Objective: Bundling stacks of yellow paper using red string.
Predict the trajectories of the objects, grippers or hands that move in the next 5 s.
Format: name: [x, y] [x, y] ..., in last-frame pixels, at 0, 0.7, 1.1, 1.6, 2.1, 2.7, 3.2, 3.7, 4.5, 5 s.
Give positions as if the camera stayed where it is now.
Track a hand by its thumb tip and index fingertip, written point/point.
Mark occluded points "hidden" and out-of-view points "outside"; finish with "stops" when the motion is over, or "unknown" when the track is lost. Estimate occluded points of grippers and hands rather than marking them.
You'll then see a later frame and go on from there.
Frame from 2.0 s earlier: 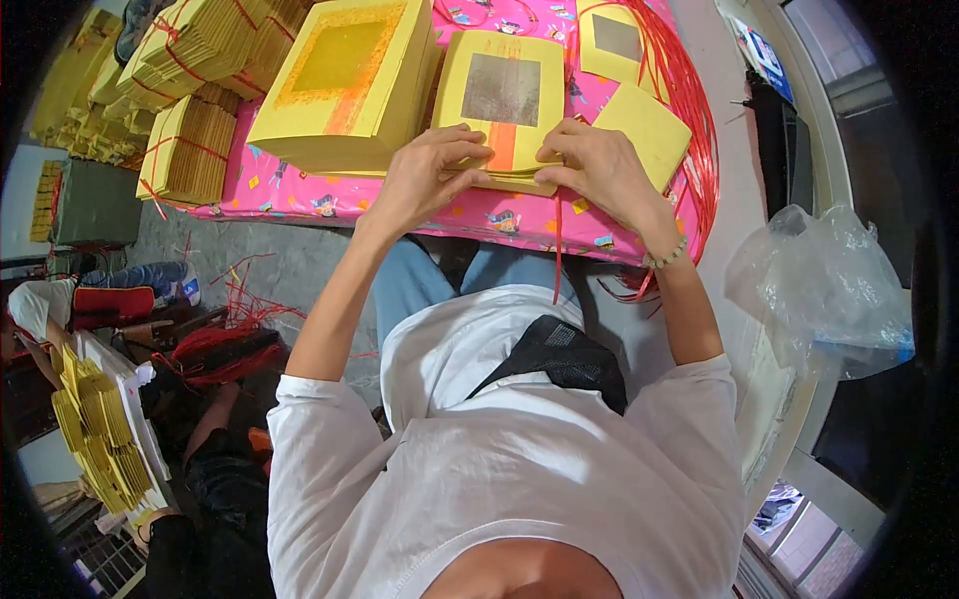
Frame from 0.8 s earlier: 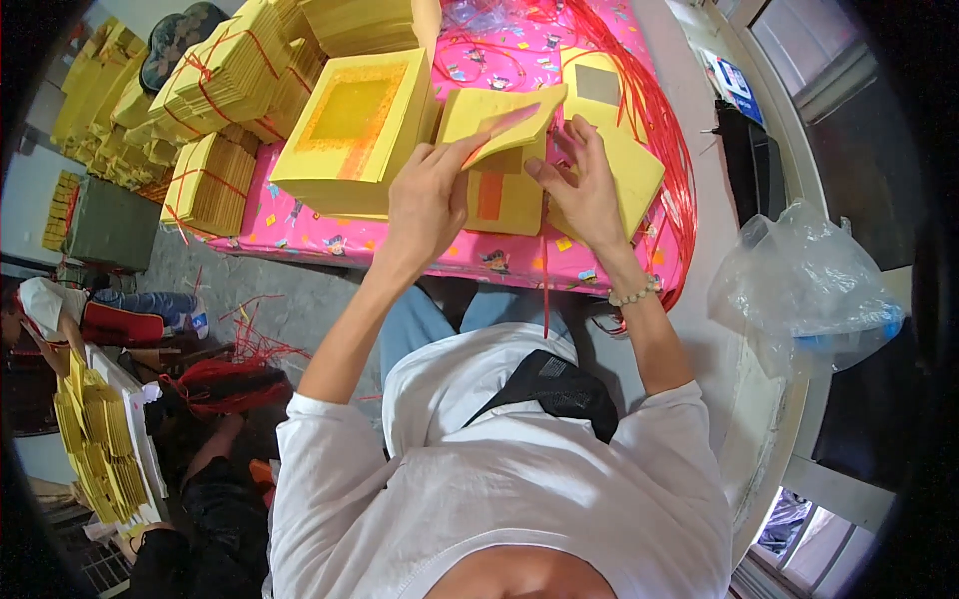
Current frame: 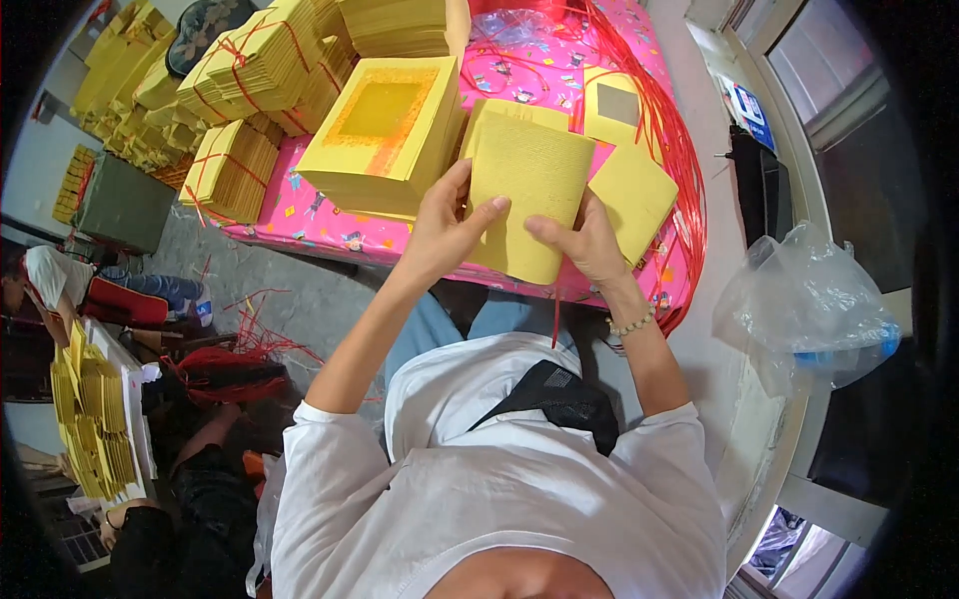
yellow paper sheets with silver square: [526, 195] [535, 186] [534, 189] [539, 189] [545, 203] [538, 236] [540, 231] [524, 238] [565, 229] [621, 197]
left hand: [508, 199]/[496, 159] [522, 183]/[520, 154] [528, 177]/[527, 153] [529, 179]/[521, 148] [524, 192]/[517, 156] [520, 218]/[518, 184] [522, 214]/[516, 176] [504, 222]/[503, 190] [540, 190]/[541, 165] [620, 176]/[603, 155]
right hand: [528, 224]/[534, 172] [552, 183]/[552, 157] [554, 172]/[547, 157] [555, 184]/[555, 153] [578, 178]/[564, 165] [602, 184]/[588, 180] [568, 231]/[557, 220] [544, 261]/[533, 255] [601, 246]/[593, 235] [651, 203]/[657, 204]

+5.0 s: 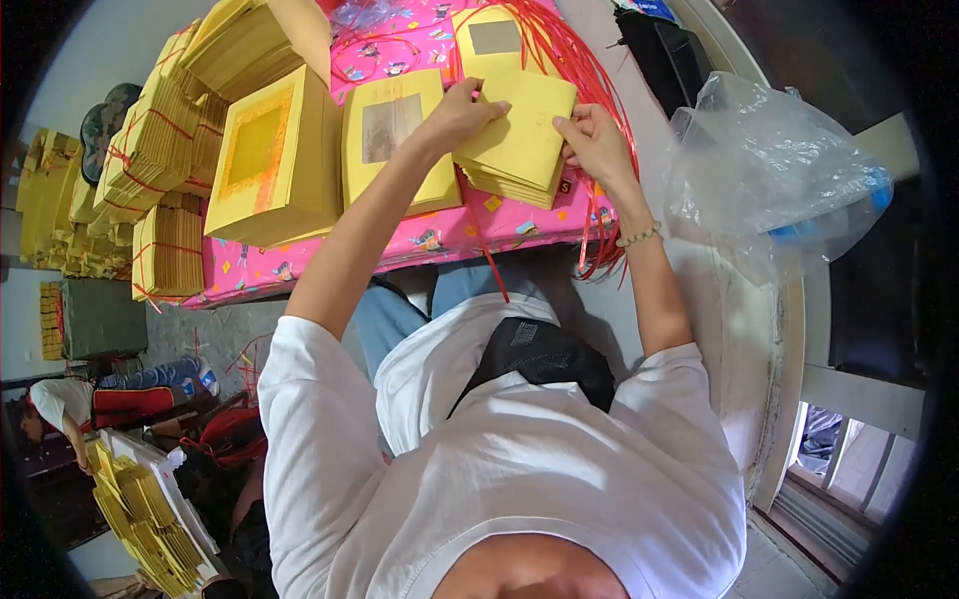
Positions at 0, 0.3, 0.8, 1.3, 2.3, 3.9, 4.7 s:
yellow paper sheets with silver square: [390, 132] [390, 132] [390, 132] [390, 132] [381, 142] [377, 142] [372, 108]
left hand: [512, 106]/[492, 92] [517, 122]/[499, 108] [518, 124]/[495, 103] [515, 123]/[494, 101] [391, 214]/[388, 175] [393, 208]/[384, 183] [350, 170]/[349, 152]
right hand: [555, 121]/[566, 119] [557, 129]/[569, 127] [558, 132]/[578, 114] [542, 146]/[561, 114] [451, 195]/[442, 164] [439, 169]/[453, 166] [410, 148]/[440, 91]

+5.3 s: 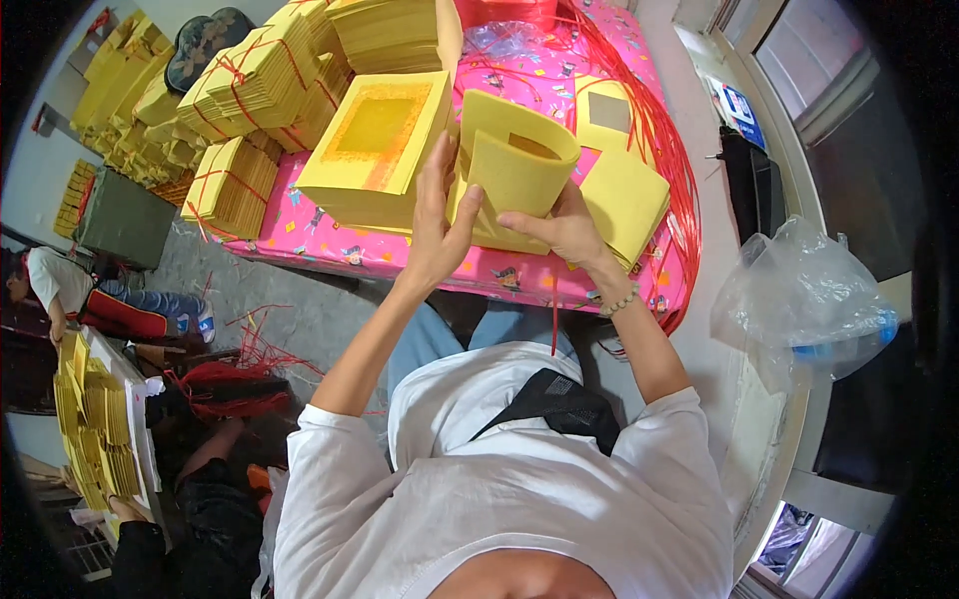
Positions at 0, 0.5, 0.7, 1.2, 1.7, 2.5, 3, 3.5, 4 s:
yellow paper sheets with silver square: [518, 168] [509, 161] [510, 183] [520, 198] [524, 209] [524, 221] [498, 240] [486, 257] [483, 258]
left hand: [475, 187]/[448, 137] [482, 187]/[450, 136] [487, 188]/[463, 139] [498, 193]/[493, 163] [509, 205]/[503, 175] [509, 214]/[497, 183] [480, 227]/[470, 198] [470, 247]/[461, 219] [469, 246]/[461, 219]
right hand: [503, 221]/[512, 163] [496, 211]/[516, 155] [501, 215]/[519, 165] [524, 206]/[530, 177] [523, 216]/[539, 182] [540, 212]/[540, 191] [537, 192]/[528, 190] [522, 240]/[514, 243] [517, 271]/[510, 265]

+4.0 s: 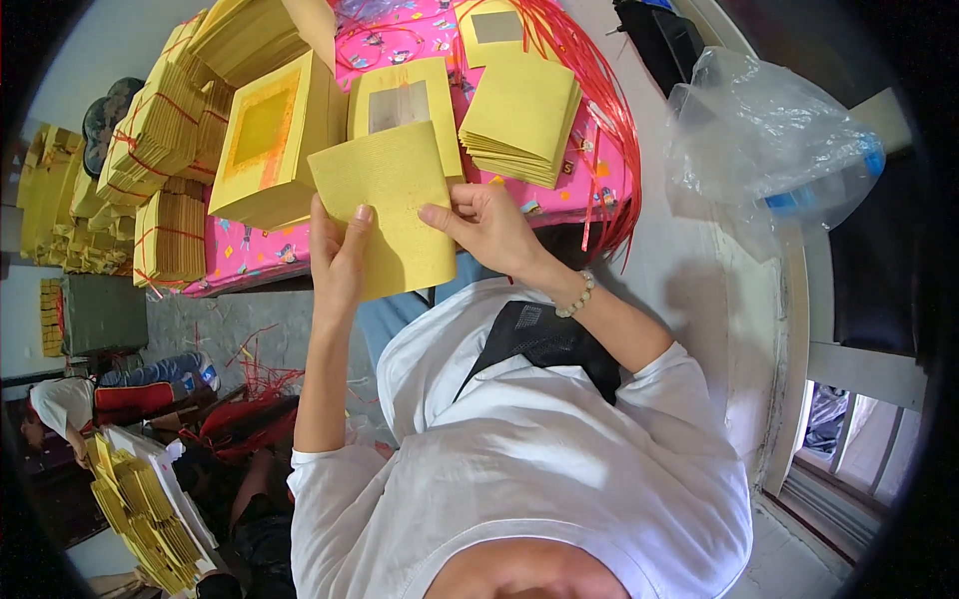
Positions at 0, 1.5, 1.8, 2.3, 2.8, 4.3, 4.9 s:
yellow paper sheets with silver square: [387, 210] [477, 114] [516, 92] [524, 117] [525, 119] [522, 96] [522, 96]
yellow paper sheets with silver square: [400, 105] [400, 105] [400, 105] [400, 105] [400, 105] [400, 105] [371, 123]
left hand: [366, 204]/[352, 181] [459, 96]/[451, 81] [511, 77]/[495, 72] [520, 101]/[506, 94] [523, 107]/[502, 97] [394, 196]/[395, 168] [393, 186]/[392, 175]
right hand: [424, 210]/[421, 207] [519, 102]/[520, 98] [551, 83]/[557, 82] [554, 105]/[566, 92] [555, 113]/[576, 85] [450, 179]/[438, 150] [444, 167]/[449, 161]

